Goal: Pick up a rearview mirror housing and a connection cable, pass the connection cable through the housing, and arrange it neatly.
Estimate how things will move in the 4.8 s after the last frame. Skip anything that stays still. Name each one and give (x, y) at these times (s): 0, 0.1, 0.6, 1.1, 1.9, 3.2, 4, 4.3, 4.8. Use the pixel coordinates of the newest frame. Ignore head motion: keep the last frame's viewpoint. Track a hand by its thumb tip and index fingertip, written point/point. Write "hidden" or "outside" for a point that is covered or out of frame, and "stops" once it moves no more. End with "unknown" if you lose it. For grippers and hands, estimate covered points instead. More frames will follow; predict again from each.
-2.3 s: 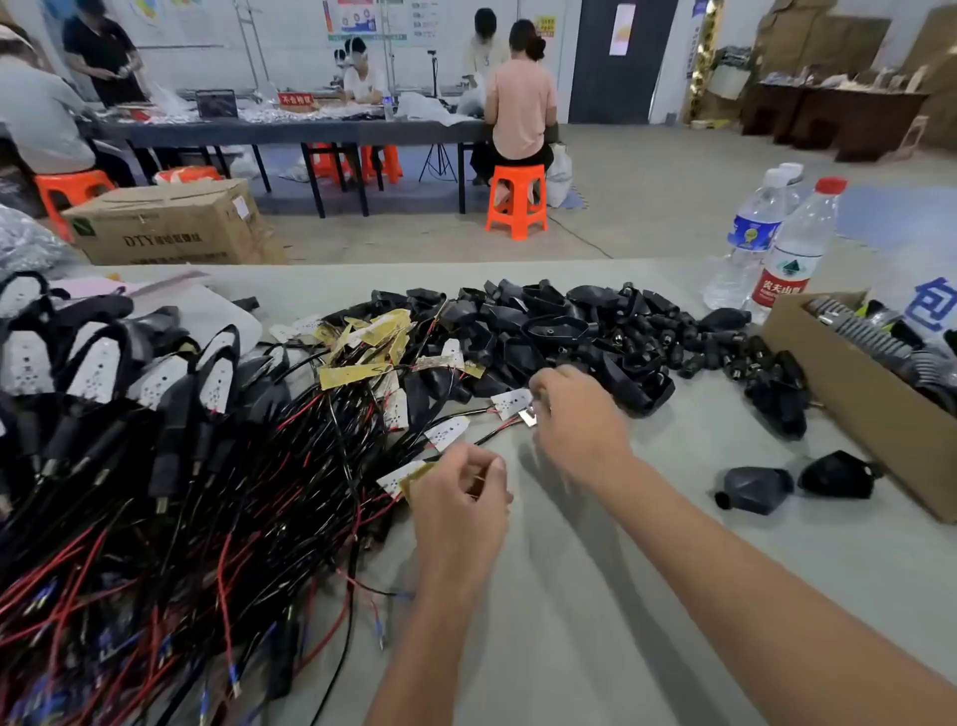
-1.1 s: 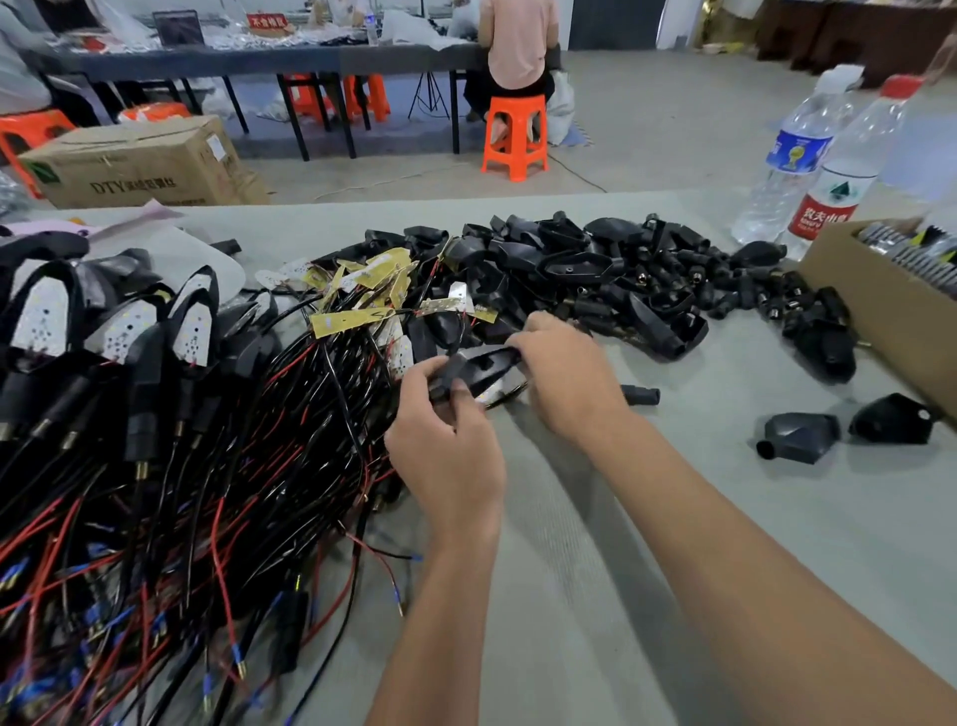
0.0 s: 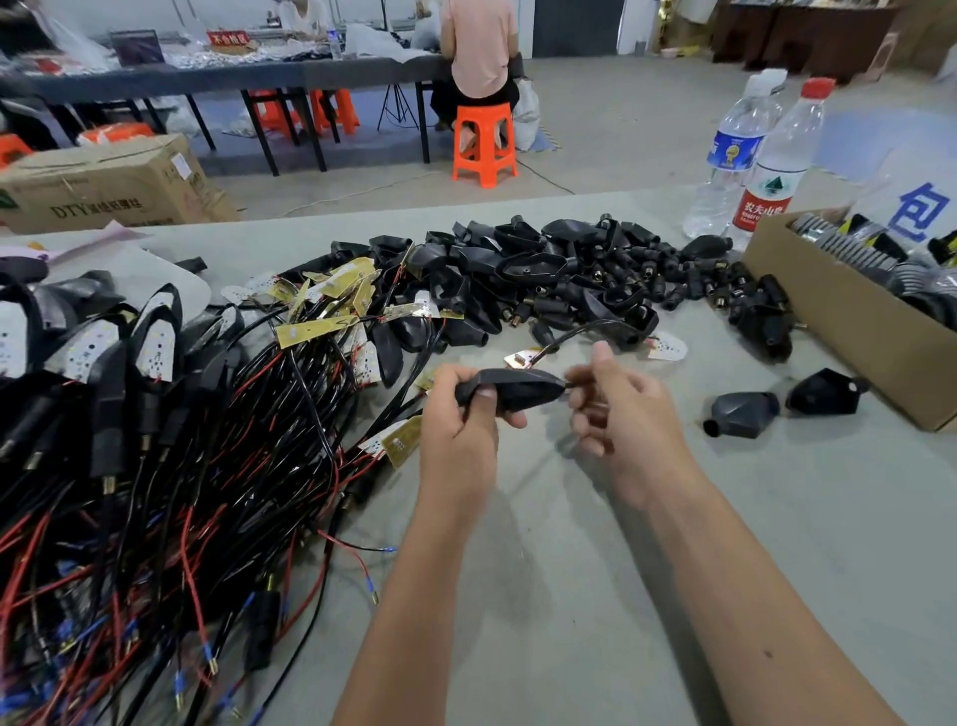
black plastic mirror housing: (513, 389) (523, 404) (521, 417) (454, 403) (515, 382) (562, 378) (570, 373) (592, 367) (568, 382)
black and red cable with white LED board: (561, 341) (562, 351) (602, 370) (616, 368) (598, 383) (586, 364) (511, 391) (485, 404) (490, 406)
left hand: (481, 387)/(496, 389) (494, 395)/(508, 403) (493, 410)/(505, 418) (426, 415)/(431, 391) (475, 398)/(481, 400) (456, 407)/(460, 403) (481, 410)/(494, 407) (453, 414)/(469, 420) (519, 418)/(507, 377)
right hand: (593, 349)/(568, 379) (573, 361)/(553, 381) (593, 363)/(580, 372) (584, 372)/(578, 374) (568, 381)/(566, 382) (563, 376)/(569, 360) (581, 364)/(593, 360) (596, 367)/(609, 345) (577, 364)/(576, 367)

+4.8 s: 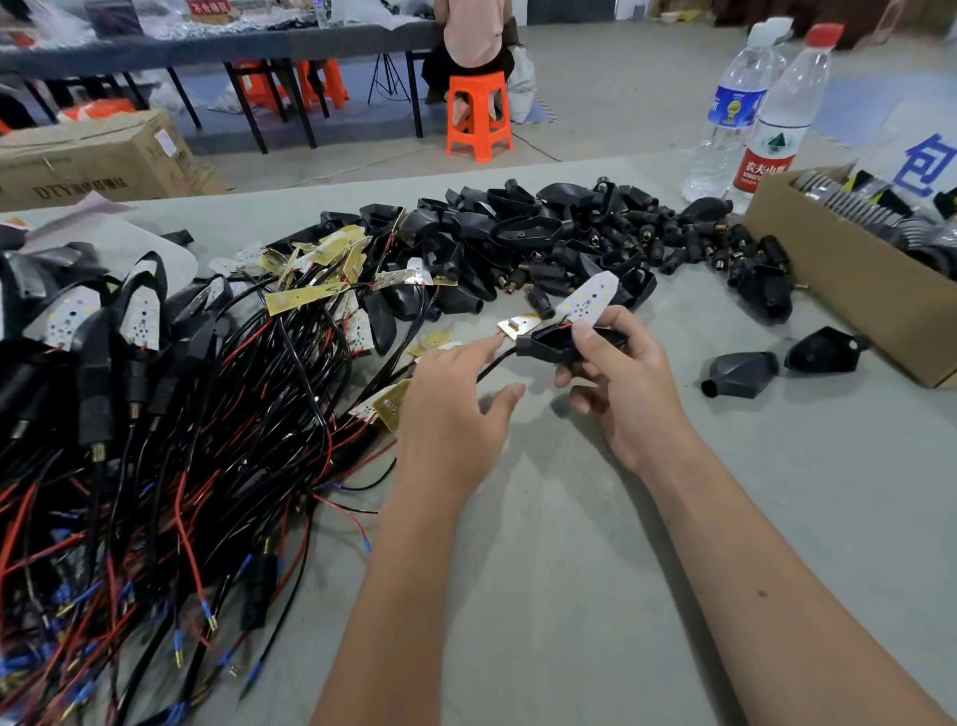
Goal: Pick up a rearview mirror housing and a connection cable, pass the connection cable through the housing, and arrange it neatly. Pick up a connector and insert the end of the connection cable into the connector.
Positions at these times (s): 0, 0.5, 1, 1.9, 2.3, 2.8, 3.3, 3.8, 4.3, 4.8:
black plastic mirror housing: (565, 344) (566, 372) (562, 361) (604, 358) (615, 372) (608, 368) (583, 385) (555, 411) (557, 433) (546, 473)
black and red cable with white LED board: (486, 370) (488, 389) (502, 376) (495, 398) (495, 346) (493, 331) (471, 342) (491, 394) (494, 390) (507, 399)
left hand: (516, 382)/(502, 341) (521, 375)/(510, 357) (541, 380)/(528, 367) (508, 410)/(500, 399) (403, 324)/(455, 324) (436, 360)/(452, 298) (422, 340)/(432, 311) (470, 318)/(498, 346) (459, 314)/(507, 338) (514, 351)/(511, 371)
right hand: (574, 326)/(572, 329) (583, 338)/(603, 292) (570, 338)/(578, 339) (598, 342)/(611, 332) (609, 350)/(624, 353) (603, 348)/(621, 356) (580, 385)/(591, 371) (558, 406)/(584, 406) (538, 435)/(550, 411) (517, 430)/(582, 436)

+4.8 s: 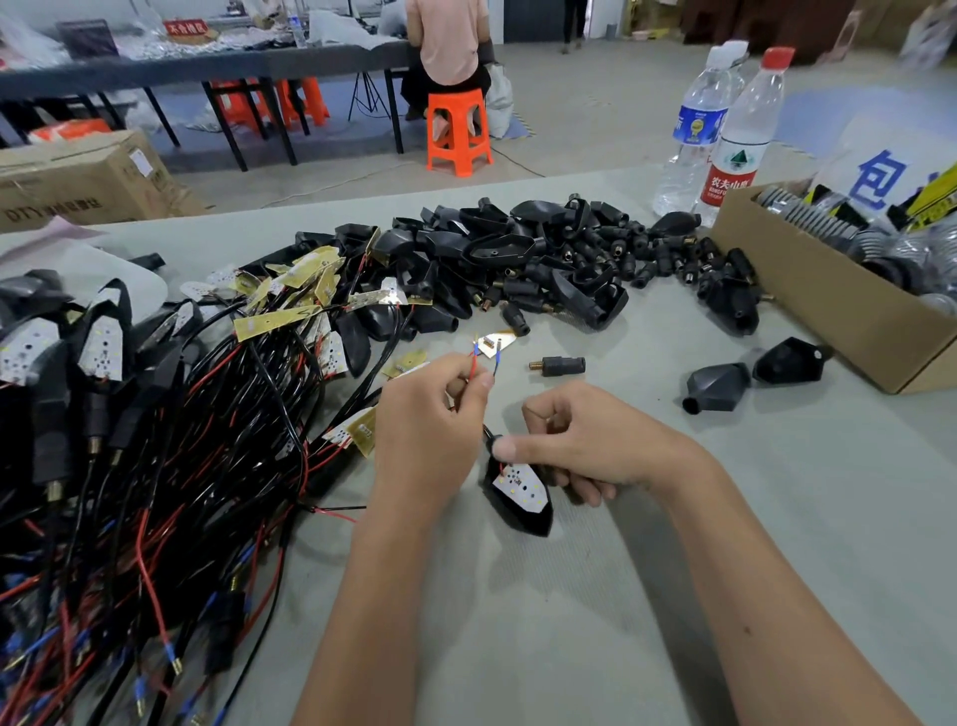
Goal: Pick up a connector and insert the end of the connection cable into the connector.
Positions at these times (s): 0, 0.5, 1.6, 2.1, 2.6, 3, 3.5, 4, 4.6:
black plastic mirror housing: (519, 493) (556, 434) (524, 447) (520, 443) (537, 435) (538, 438) (524, 441) (526, 449) (537, 453)
black and red cable with white LED board: (478, 419) (480, 401) (461, 402) (461, 395) (471, 390) (475, 404) (469, 397) (479, 403) (480, 404)
black connector with threaded metal tip: (561, 365) (554, 381) (525, 375) (519, 376) (533, 365) (533, 362) (519, 366) (536, 360) (555, 349)
left hand: (484, 371)/(482, 390) (492, 384)/(492, 398) (491, 391)/(490, 399) (470, 384)/(489, 373) (483, 379)/(498, 366) (482, 374)/(469, 368) (496, 381)/(485, 374) (475, 378)/(479, 361) (479, 375)/(484, 362)
right hand: (488, 451)/(554, 454) (550, 396)/(532, 368) (535, 360)/(542, 349) (525, 364)/(544, 353) (541, 356)/(545, 346) (545, 353)/(543, 346) (533, 356)/(527, 340) (550, 345)/(549, 342) (570, 336)/(566, 334)

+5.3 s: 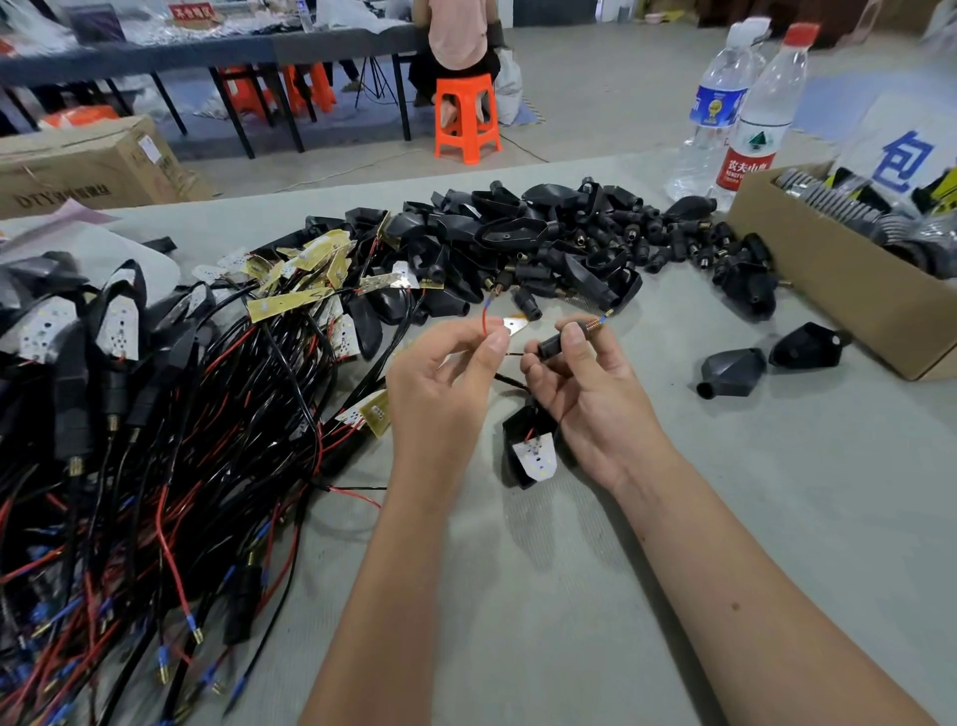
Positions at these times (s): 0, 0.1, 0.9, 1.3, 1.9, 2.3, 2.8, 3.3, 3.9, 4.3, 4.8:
left hand: (494, 340)/(499, 334) (491, 331)/(504, 329) (431, 320)/(455, 341) (437, 319)/(444, 313) (501, 376)/(509, 376) (498, 370)/(504, 371) (500, 371)/(506, 373) (501, 359)/(508, 352) (492, 354)/(498, 360) (512, 355)/(520, 351) (513, 349)/(501, 356)
right hand: (562, 326)/(556, 327) (567, 325)/(563, 327) (565, 329)/(556, 329) (561, 330)/(555, 330) (556, 334)/(541, 334) (550, 334)/(539, 334) (551, 333)/(539, 333) (550, 334)/(540, 332) (554, 333)/(543, 327) (557, 332)/(544, 324) (548, 333)/(531, 328)

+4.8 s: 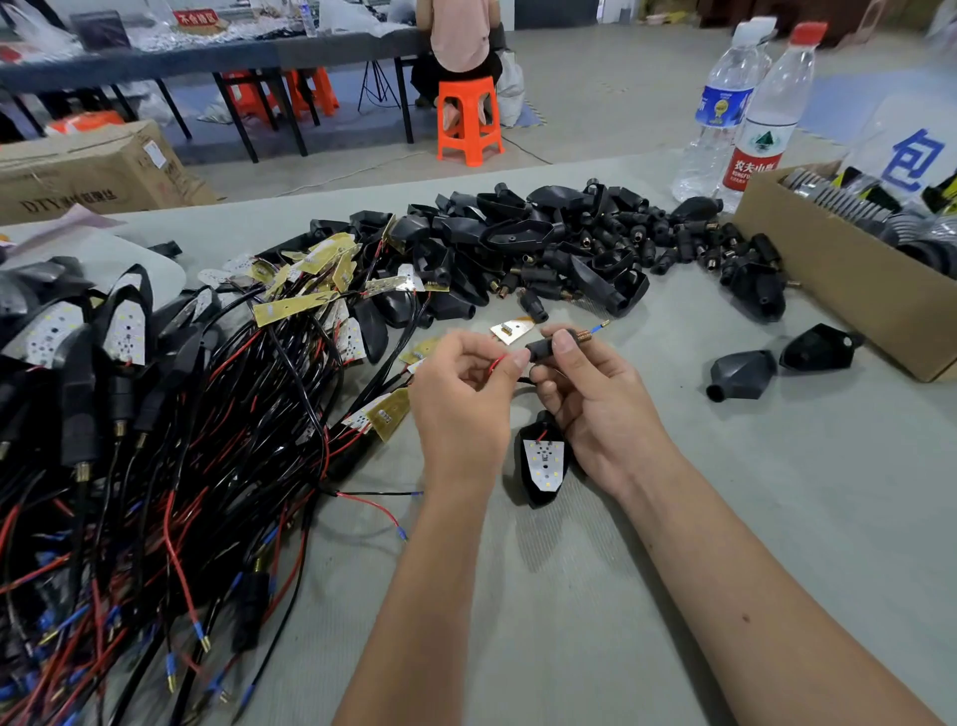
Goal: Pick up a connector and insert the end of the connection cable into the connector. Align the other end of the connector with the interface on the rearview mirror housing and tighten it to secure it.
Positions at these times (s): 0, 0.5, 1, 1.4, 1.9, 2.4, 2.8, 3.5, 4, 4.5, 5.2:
black plastic mirror housing: (541, 461) (543, 457) (540, 461) (537, 461) (538, 461) (539, 462) (569, 461) (485, 553) stops
black and red cable with white LED board: (520, 379) (522, 376) (512, 374) (509, 373) (508, 369) (504, 369) (523, 363) (529, 369) (530, 383) (515, 373) (494, 380)
black connector with threaded metal tip: (544, 349) (549, 349) (541, 354) (535, 356) (539, 351) (535, 354) (556, 347) (588, 352) (585, 365) (565, 359) (537, 368)
left hand: (519, 353)/(507, 360) (516, 363)/(524, 361) (505, 374)/(520, 362) (508, 365)/(498, 364) (508, 366)/(518, 357) (512, 374)/(529, 349) (527, 357)/(535, 358) (497, 362)/(517, 374) (499, 379)/(514, 391) (478, 371)/(499, 388) (523, 373)/(533, 373)
right hand: (555, 336)/(537, 331) (558, 337)/(547, 333) (547, 340)/(542, 337) (543, 339)/(531, 331) (549, 341)/(531, 328) (550, 340)/(523, 333) (607, 308)/(553, 322) (645, 310)/(601, 324) (644, 320)/(611, 334) (604, 328)/(598, 341) (624, 323)/(603, 328)

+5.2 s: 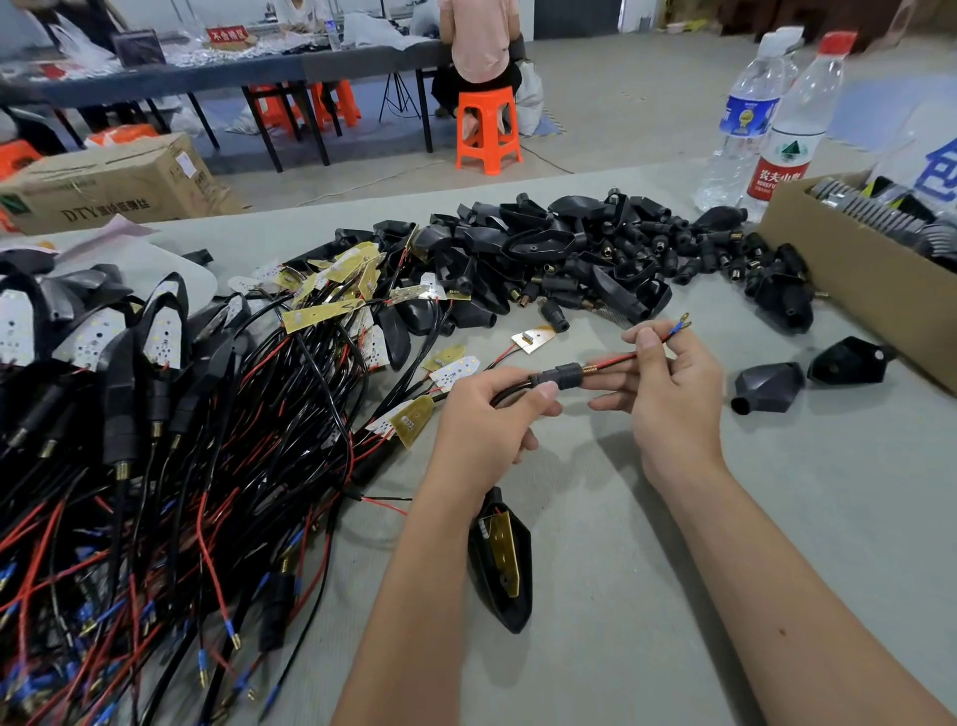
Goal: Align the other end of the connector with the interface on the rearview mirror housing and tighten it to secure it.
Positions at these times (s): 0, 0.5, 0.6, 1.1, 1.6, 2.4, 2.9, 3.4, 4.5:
black plastic mirror housing: (501, 564) (504, 574) (498, 570) (492, 555) (486, 550) (488, 554) (493, 540) (488, 505) (482, 412)
black and red cable with white LED board: (516, 389) (545, 396) (537, 393) (531, 384) (532, 382) (541, 386) (545, 398) (612, 362) (637, 349)
black connector with threaded metal tip: (559, 377) (582, 382) (573, 378) (568, 369) (574, 361) (576, 363) (575, 375) (571, 385) (560, 373)
left hand: (545, 382)/(555, 383) (530, 402)/(535, 404) (522, 401)/(527, 400) (514, 396)/(515, 393) (516, 401)/(517, 397) (524, 401)/(527, 398) (538, 423)/(527, 408) (538, 417)/(524, 402) (517, 419)/(512, 392)
right hand: (647, 334)/(627, 339) (668, 334)/(653, 337) (632, 335)/(628, 340) (621, 340)/(616, 342) (605, 337)/(599, 345) (596, 353)/(586, 344) (615, 340)/(593, 342) (649, 336)/(628, 352) (608, 341)/(610, 343)

